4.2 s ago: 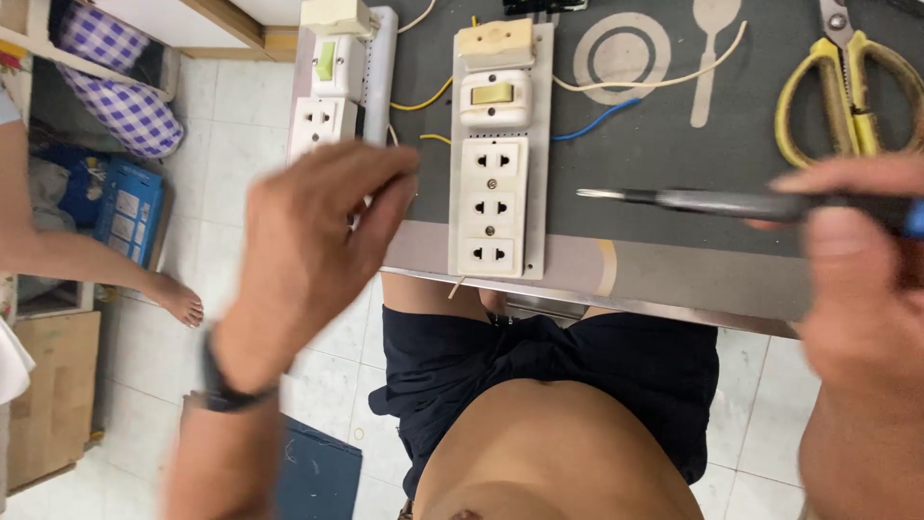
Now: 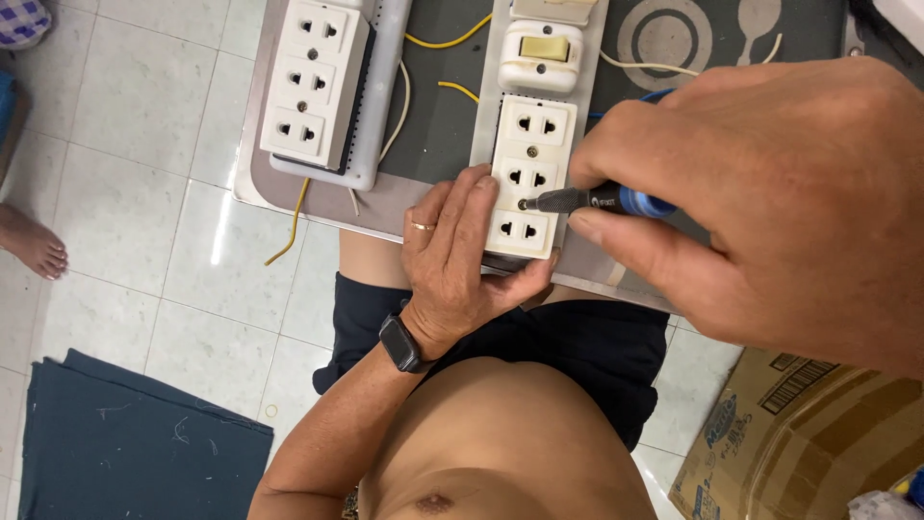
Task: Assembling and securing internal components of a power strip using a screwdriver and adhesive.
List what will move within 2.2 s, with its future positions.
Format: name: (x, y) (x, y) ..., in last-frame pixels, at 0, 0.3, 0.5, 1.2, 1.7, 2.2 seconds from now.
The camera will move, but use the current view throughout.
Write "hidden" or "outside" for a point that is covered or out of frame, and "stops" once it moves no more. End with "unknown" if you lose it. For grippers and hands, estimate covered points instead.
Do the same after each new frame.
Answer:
black screwdriver with blue cap: hidden (587, 199) (574, 198) (564, 196) (564, 195) hidden

